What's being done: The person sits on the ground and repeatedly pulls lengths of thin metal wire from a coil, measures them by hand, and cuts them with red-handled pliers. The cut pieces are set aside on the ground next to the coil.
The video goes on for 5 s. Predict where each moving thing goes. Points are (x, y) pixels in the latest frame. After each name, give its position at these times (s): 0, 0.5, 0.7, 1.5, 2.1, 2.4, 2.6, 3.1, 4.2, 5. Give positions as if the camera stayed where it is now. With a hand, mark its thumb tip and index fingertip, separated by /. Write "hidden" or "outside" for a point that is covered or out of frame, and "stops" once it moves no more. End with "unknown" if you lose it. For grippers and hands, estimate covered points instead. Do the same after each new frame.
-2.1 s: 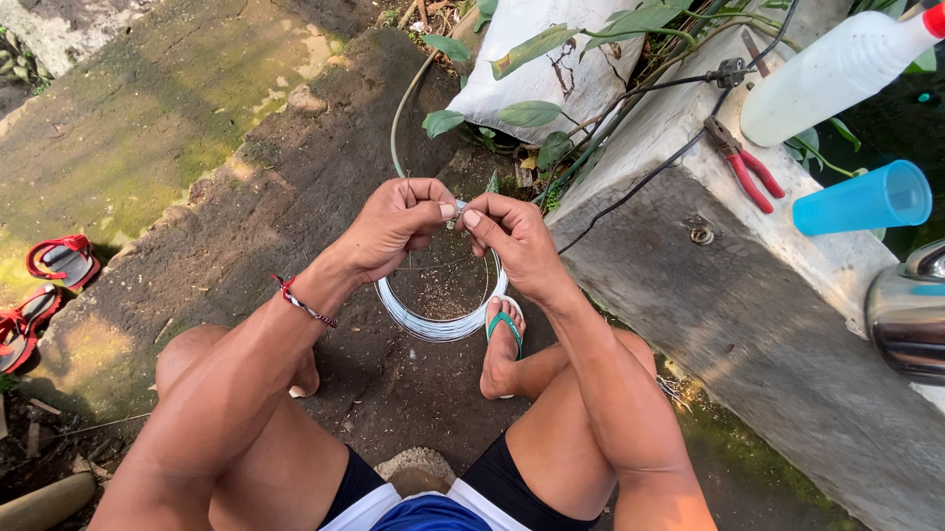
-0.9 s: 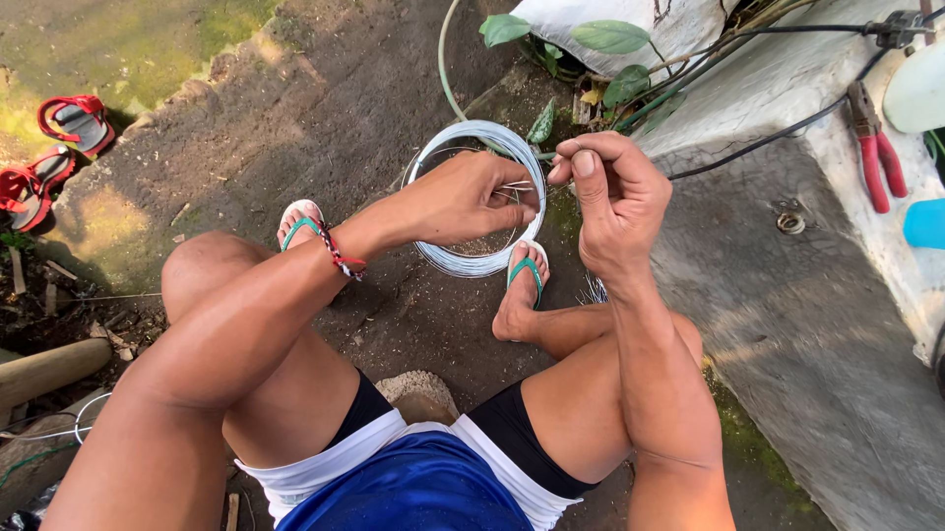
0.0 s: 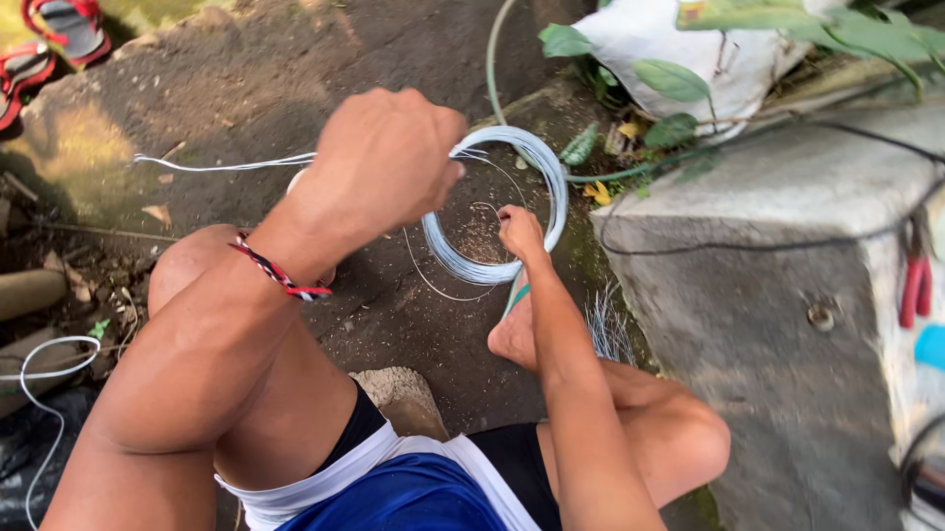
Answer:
bundle of thin metal wire strands: (303, 159) (316, 165) (313, 165) (534, 130) (518, 136) (565, 284) (380, 266) (465, 218) (461, 164) (529, 177)
left hand: (455, 178)/(434, 152) (447, 161)/(440, 147) (446, 157)/(438, 142) (530, 150)/(505, 163) (522, 131)/(536, 145) (553, 296)/(546, 299) (504, 341)/(497, 326) (491, 112)/(506, 136) outside/(480, 34) (531, 107)/(569, 101)
right hand: (498, 222)/(497, 213) (445, 177)/(454, 161) (446, 172)/(455, 162) (650, 162)/(632, 182) (484, 267)/(474, 272) (639, 183)/(596, 159) (741, 167)/(701, 139) (607, 176)/(589, 181) (473, 297)/(472, 302) (537, 200)/(554, 152)

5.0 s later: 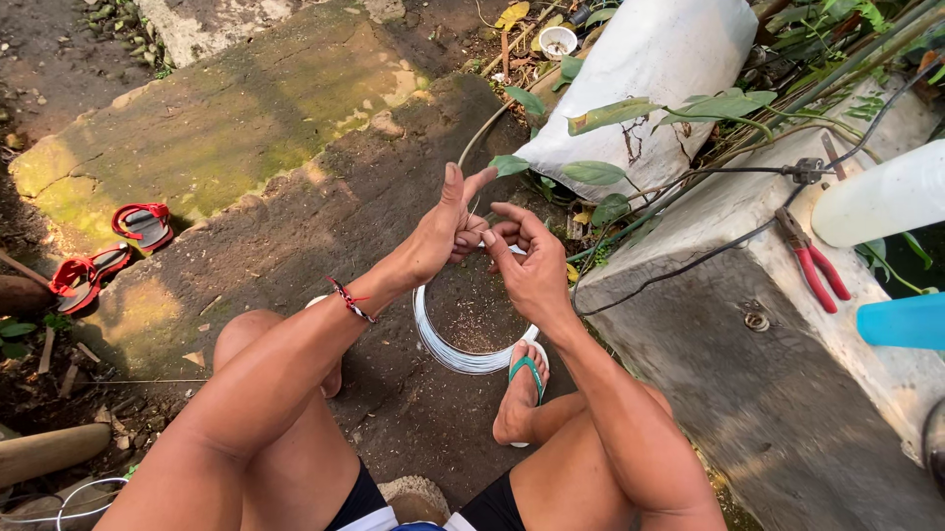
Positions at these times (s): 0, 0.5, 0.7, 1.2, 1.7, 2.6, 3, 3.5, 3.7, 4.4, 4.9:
bundle of thin metal wire strands: (472, 221) (487, 226) (484, 224) (494, 239) (482, 239) (492, 229) (498, 233) (524, 206) (524, 205) (531, 213) (541, 225)
left hand: (448, 167)/(494, 172) (476, 190)/(495, 183) (475, 190)/(496, 183) (491, 208)/(513, 188) (485, 202)/(495, 177) (497, 213)/(494, 167) (503, 216)/(502, 167) (505, 213)/(511, 213) (499, 219)/(525, 188) (509, 222)/(524, 204) (519, 241)/(537, 221)
right hand: (483, 237)/(490, 204) (496, 234)/(498, 205) (500, 234)/(504, 200) (500, 236)/(514, 208) (489, 262)/(492, 223) (500, 239)/(502, 222) (513, 232)/(511, 228) (573, 199)/(571, 201) (569, 202)/(567, 203) (560, 205)/(543, 198) (575, 209)/(552, 217)

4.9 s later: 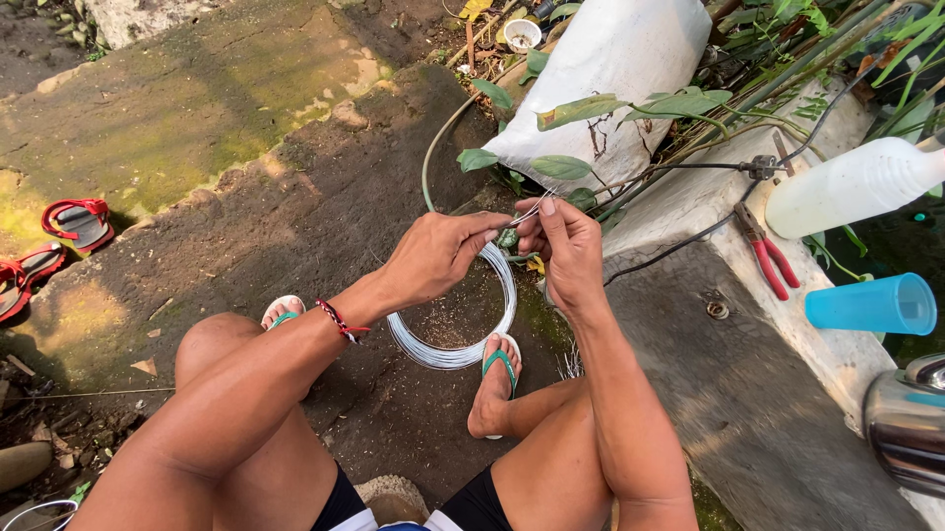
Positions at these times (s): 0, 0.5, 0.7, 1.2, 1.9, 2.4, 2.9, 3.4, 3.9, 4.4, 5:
bundle of thin metal wire strands: (514, 221) (511, 215) (504, 222) (543, 201) (533, 176) (537, 169) (538, 170) (542, 169) (529, 166) (487, 200) (470, 219)
left hand: (493, 238)/(510, 218) (485, 229)/(501, 209) (488, 231)/(500, 217) (467, 221)/(471, 224) (423, 189)/(430, 187) (425, 183)/(439, 169) (433, 181)/(435, 176) (442, 197)/(440, 180) (422, 156)/(425, 173) (435, 189)/(429, 187) (462, 205)/(461, 203)
right hand: (547, 204)/(524, 213) (544, 205)/(544, 194) (532, 203)/(514, 210) (665, 174)/(643, 186) (671, 174)/(652, 184) (670, 174)/(649, 183) (672, 175)/(651, 183) (677, 175)/(655, 182) (666, 175)/(648, 180) (534, 232)/(534, 223) (474, 230)/(470, 225)

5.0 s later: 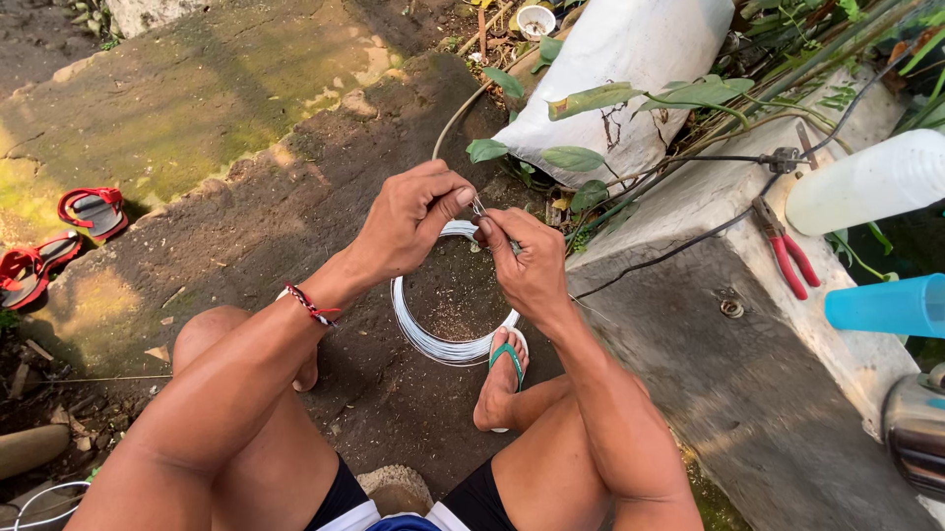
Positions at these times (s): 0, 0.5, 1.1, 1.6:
bundle of thin metal wire strands: (480, 211) (481, 211) (478, 207) (386, 147)
left hand: (471, 196)/(471, 194) (469, 197)/(466, 196) (472, 186)/(477, 201) (306, 58)/(326, 75)
right hand: (484, 222)/(479, 217) (484, 221)/(478, 217) (472, 214)/(467, 204) (460, 230)/(451, 243)

